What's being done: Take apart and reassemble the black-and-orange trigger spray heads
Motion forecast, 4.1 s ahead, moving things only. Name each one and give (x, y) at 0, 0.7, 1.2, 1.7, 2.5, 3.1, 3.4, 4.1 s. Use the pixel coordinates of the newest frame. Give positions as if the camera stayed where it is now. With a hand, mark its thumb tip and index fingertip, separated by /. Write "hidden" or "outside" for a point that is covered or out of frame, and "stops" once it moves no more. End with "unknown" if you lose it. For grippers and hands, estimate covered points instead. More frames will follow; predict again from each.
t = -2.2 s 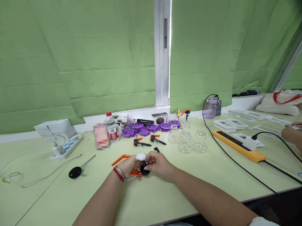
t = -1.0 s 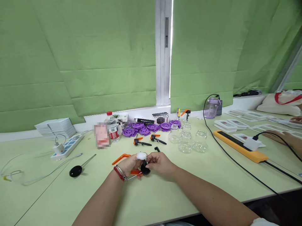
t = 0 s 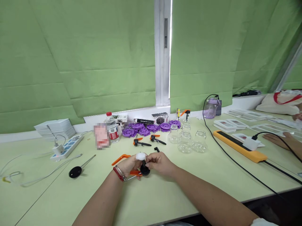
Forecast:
black-and-orange trigger spray head: (145, 169) (145, 169) (145, 158) (147, 148) (139, 151) (141, 152) (138, 151) (136, 144)
left hand: (146, 157)/(151, 159) (146, 153)/(153, 160) (137, 144)/(151, 150) (155, 172)/(148, 143) (143, 148)/(142, 143) (142, 151)/(145, 148) (139, 149)/(141, 141) (130, 147)/(123, 137)
right hand: (146, 166)/(146, 164) (147, 164)/(145, 164) (149, 156)/(150, 160) (152, 154)/(148, 164) (151, 159)/(149, 162) (151, 156)/(149, 156) (148, 154)/(147, 154) (149, 142)/(150, 142)

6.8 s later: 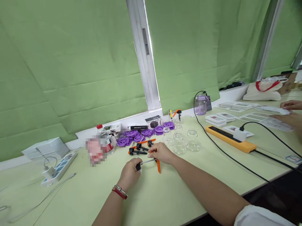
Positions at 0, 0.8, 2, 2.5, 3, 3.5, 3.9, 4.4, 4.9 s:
black spray head body with metal tube: (138, 166) (142, 165) (123, 160) (124, 161) (135, 163) (145, 169) (140, 166) (143, 176) (132, 168)
orange trigger lever: (159, 165) (155, 165) (128, 154) (129, 154) (140, 157) (145, 164) (141, 162) (137, 160) (134, 157)
left hand: (139, 169)/(143, 165) (152, 169)/(148, 161) (122, 155)/(124, 155) (123, 155)/(125, 156) (134, 156)/(139, 155) (143, 158)/(147, 164) (138, 156)/(144, 159) (148, 170)/(148, 175) (138, 158)/(138, 158)
right hand: (149, 157)/(148, 154) (147, 162)/(142, 163) (152, 154)/(149, 156) (139, 184)/(138, 185) (141, 159)/(138, 159) (143, 154)/(143, 155) (142, 172)/(138, 165) (144, 176)/(139, 172) (155, 150)/(154, 149)

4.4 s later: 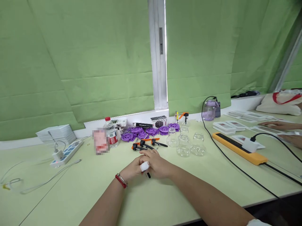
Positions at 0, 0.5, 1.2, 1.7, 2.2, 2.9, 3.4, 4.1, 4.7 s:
black spray head body with metal tube: (146, 169) (135, 160) (135, 159) (135, 156) (136, 156) (135, 153) (138, 148) (143, 154) (142, 153)
orange trigger lever: (140, 154) (137, 151) (136, 149) (138, 149) (139, 149) (138, 148) (137, 153) hidden hidden
black spray nozzle tube: (157, 155) (157, 155) (149, 159) (149, 159) (149, 159) (145, 159) (148, 160) (149, 166) (148, 166)
left hand: (151, 164)/(150, 169) (142, 153)/(141, 153) (138, 151)/(137, 153) (145, 160)/(141, 152) (145, 160)/(140, 150) (138, 153)/(133, 147) (150, 162)/(137, 139) (152, 168)/(142, 142) (150, 167)/(143, 141)
right hand: (146, 170)/(141, 165) (158, 147)/(157, 147) (151, 160)/(150, 161) (152, 160)/(146, 161) (153, 161)/(147, 162) (146, 162)/(139, 158) (145, 157)/(142, 157) (144, 159)/(143, 160) (145, 159)/(141, 156)

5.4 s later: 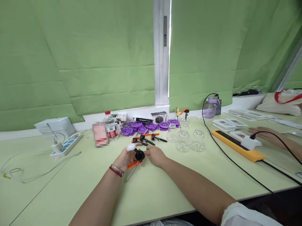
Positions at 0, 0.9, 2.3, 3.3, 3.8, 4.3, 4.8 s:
black spray head body with metal tube: (140, 155) (142, 163) stops
orange trigger lever: (134, 164) (134, 170) stops
black spray nozzle tube: (136, 146) (140, 155) stops
left hand: (136, 144)/(142, 143) (142, 149)/(148, 156) (143, 152)/(145, 159) stops

